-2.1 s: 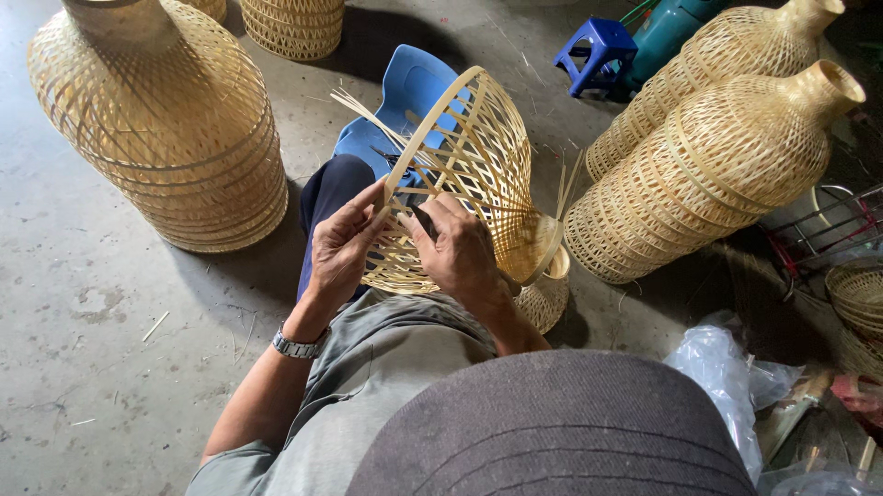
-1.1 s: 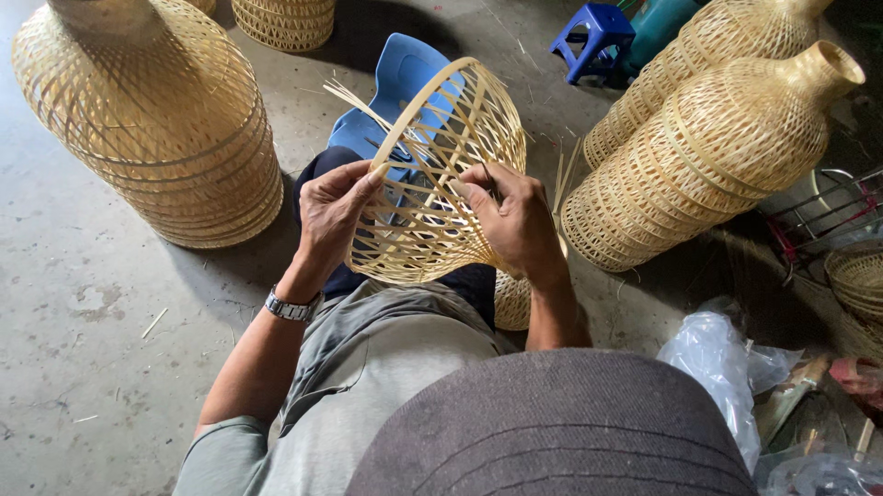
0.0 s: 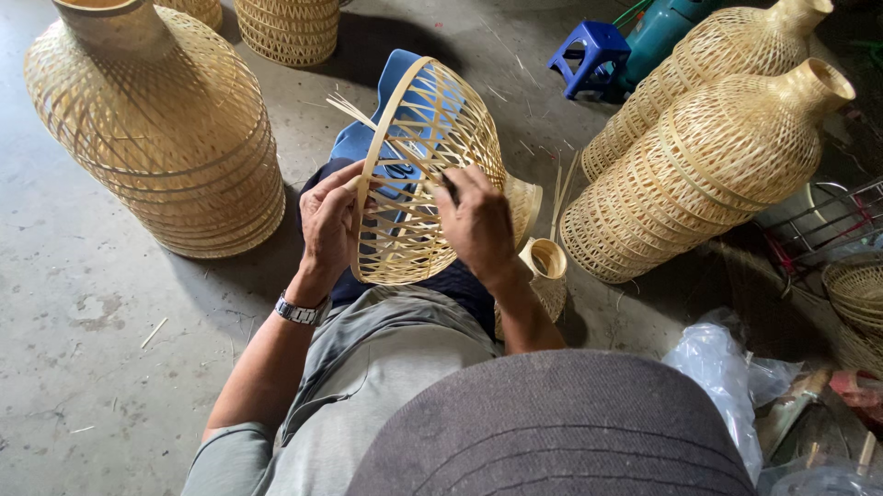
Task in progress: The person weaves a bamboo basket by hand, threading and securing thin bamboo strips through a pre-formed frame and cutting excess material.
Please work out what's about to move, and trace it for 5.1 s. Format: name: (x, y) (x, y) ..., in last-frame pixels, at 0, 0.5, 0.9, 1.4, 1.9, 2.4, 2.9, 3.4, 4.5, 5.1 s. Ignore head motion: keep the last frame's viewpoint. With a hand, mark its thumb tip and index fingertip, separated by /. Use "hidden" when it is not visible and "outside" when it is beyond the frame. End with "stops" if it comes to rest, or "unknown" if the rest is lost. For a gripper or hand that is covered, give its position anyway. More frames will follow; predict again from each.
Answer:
open-weave bamboo basket with narrow neck: (436, 172) (448, 177) (452, 178) (446, 177) (450, 180) (451, 179) (451, 179) (450, 178) (453, 182) (456, 185)
dark knife with wooden handle: (472, 215) (465, 243) (453, 236) (446, 242) (446, 235) (445, 234) (445, 235) (444, 238) (436, 240) (434, 243)
left hand: (352, 182)/(368, 162) (376, 187)/(378, 176) (369, 189)/(379, 180) (363, 192)/(373, 178) (368, 192)/(374, 173) (366, 194)/(373, 175) stops
right hand: (431, 186)/(439, 185) (414, 215)/(420, 200) (402, 214)/(415, 207) (402, 213)/(411, 203) (402, 213)/(405, 201) (401, 213)/(402, 196) (398, 209)/(402, 198) (401, 221)/(396, 197) stops

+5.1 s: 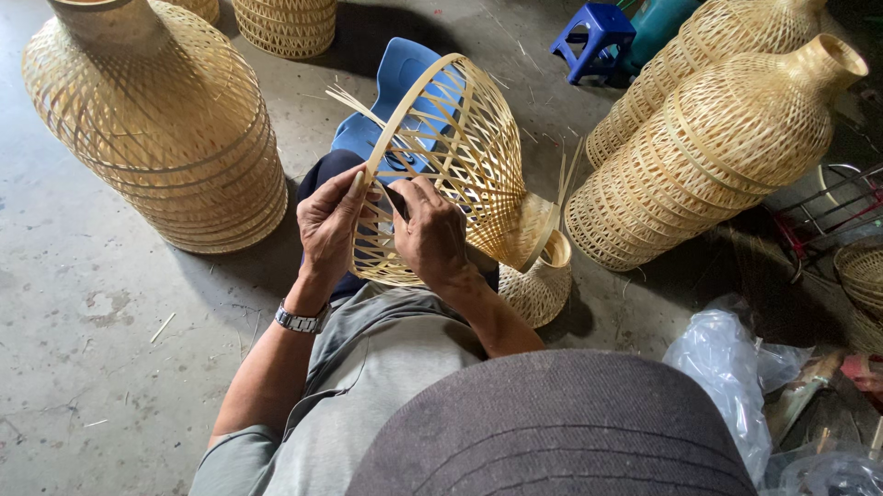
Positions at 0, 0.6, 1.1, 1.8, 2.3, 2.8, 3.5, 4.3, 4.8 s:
dark knife with wooden handle: (432, 231) (433, 230) (433, 230) (435, 229) (435, 231) (440, 231) (448, 227) stops

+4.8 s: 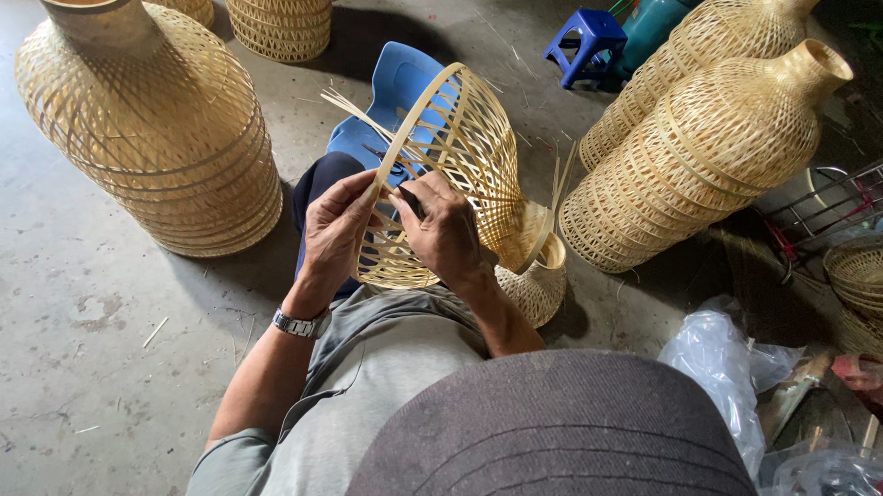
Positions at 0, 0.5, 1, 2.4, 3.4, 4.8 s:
open-weave bamboo basket with narrow neck: (453, 178) (452, 180) (450, 179) (455, 180) (455, 181) (430, 169)
dark knife with wooden handle: (441, 226) (447, 229) (448, 229) (450, 222) (452, 224) (425, 238)
left hand: (368, 193)/(379, 174) (370, 195)/(381, 175) (370, 197)/(379, 176) (383, 205)/(386, 180) (391, 205)/(390, 185) (349, 195)/(350, 179)
right hand: (394, 201)/(403, 190) (403, 207)/(402, 199) (411, 222)/(396, 195) (401, 208)/(409, 199) (402, 211)/(406, 202) (372, 228)/(380, 208)

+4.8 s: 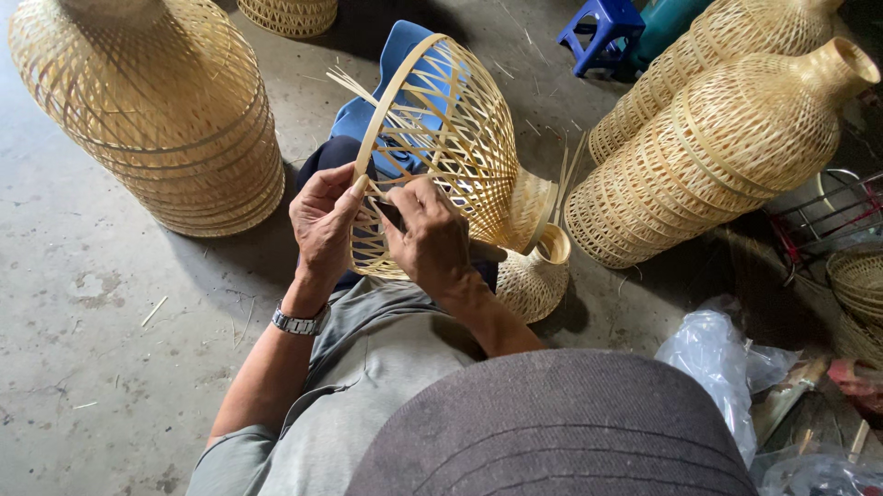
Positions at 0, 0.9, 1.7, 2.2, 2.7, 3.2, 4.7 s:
dark knife with wooden handle: (436, 233) (440, 225) (445, 225) (442, 225) (441, 225) (442, 222) (562, 195)
left hand: (358, 185)/(359, 168) (361, 190)/(356, 172) (362, 192)/(359, 173) (362, 193)/(358, 174) (361, 191)/(357, 172) (363, 192)/(359, 173) (324, 179)/(332, 177)
right hand: (381, 221)/(391, 200) (388, 196)/(397, 192) (383, 196)/(395, 189) (382, 193)/(393, 184) (379, 189)/(395, 186) (380, 190)/(400, 193) (531, 182)/(563, 177)

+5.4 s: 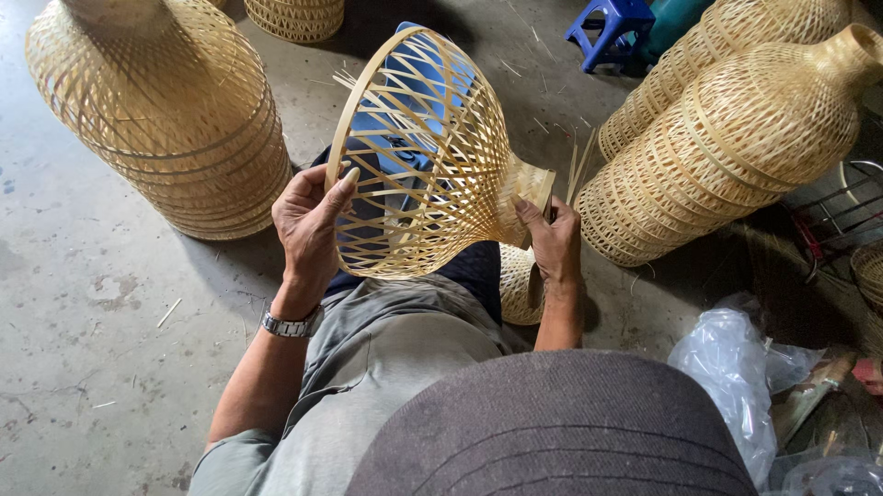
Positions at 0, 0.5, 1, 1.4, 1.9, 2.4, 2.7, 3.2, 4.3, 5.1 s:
dark knife with wooden handle: (544, 237) (543, 239) (545, 233) (545, 235) (543, 235) (545, 235) (544, 235) (498, 245) (466, 227) (459, 220)
left hand: (347, 182)/(344, 167) (355, 192)/(350, 167) (351, 195)/(345, 166) (351, 196)/(346, 163) (348, 195)/(346, 161) (350, 195)/(348, 162) (344, 198)/(347, 161) (349, 188)/(351, 152) (355, 198)/(355, 160) (361, 207)/(360, 167)
right hand: (517, 204)/(518, 205) (519, 207)/(519, 202) (518, 205)/(519, 205) (519, 203)/(517, 204) (518, 204)/(517, 204) (518, 203)/(518, 206) (518, 203)/(518, 204) (457, 214)/(476, 201) (419, 219)/(415, 186) (405, 195)/(398, 173)

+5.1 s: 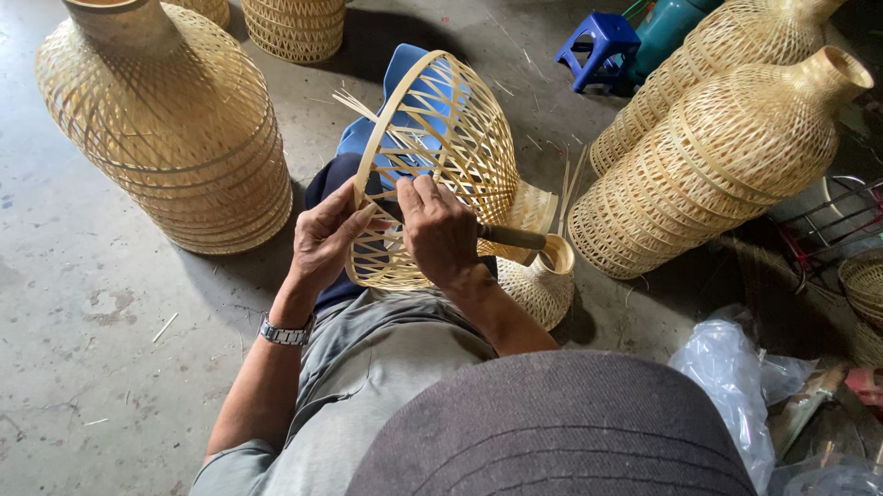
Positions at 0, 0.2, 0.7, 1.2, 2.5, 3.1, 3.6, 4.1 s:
open-weave bamboo basket with narrow neck: (444, 172) (431, 165) (416, 164) (415, 164) (418, 166) (425, 166) stops
dark knife with wooden handle: (462, 227) (501, 243) (537, 243) (538, 246) (539, 250) (542, 254) stops
left hand: (368, 214)/(368, 176) (351, 203)/(352, 168) (330, 191)/(333, 159) (309, 177)/(324, 166) (325, 174)/(330, 163) (327, 177)/(339, 161) (341, 184)/(347, 160) (342, 188)/(348, 162)
right hand: (410, 204)/(404, 182) (439, 197)/(458, 179) (509, 205)/(517, 219) (508, 210)/(512, 220) (509, 219)/(509, 220) (517, 221)/(519, 226) (522, 224)/(524, 229) (523, 224)/(526, 230)

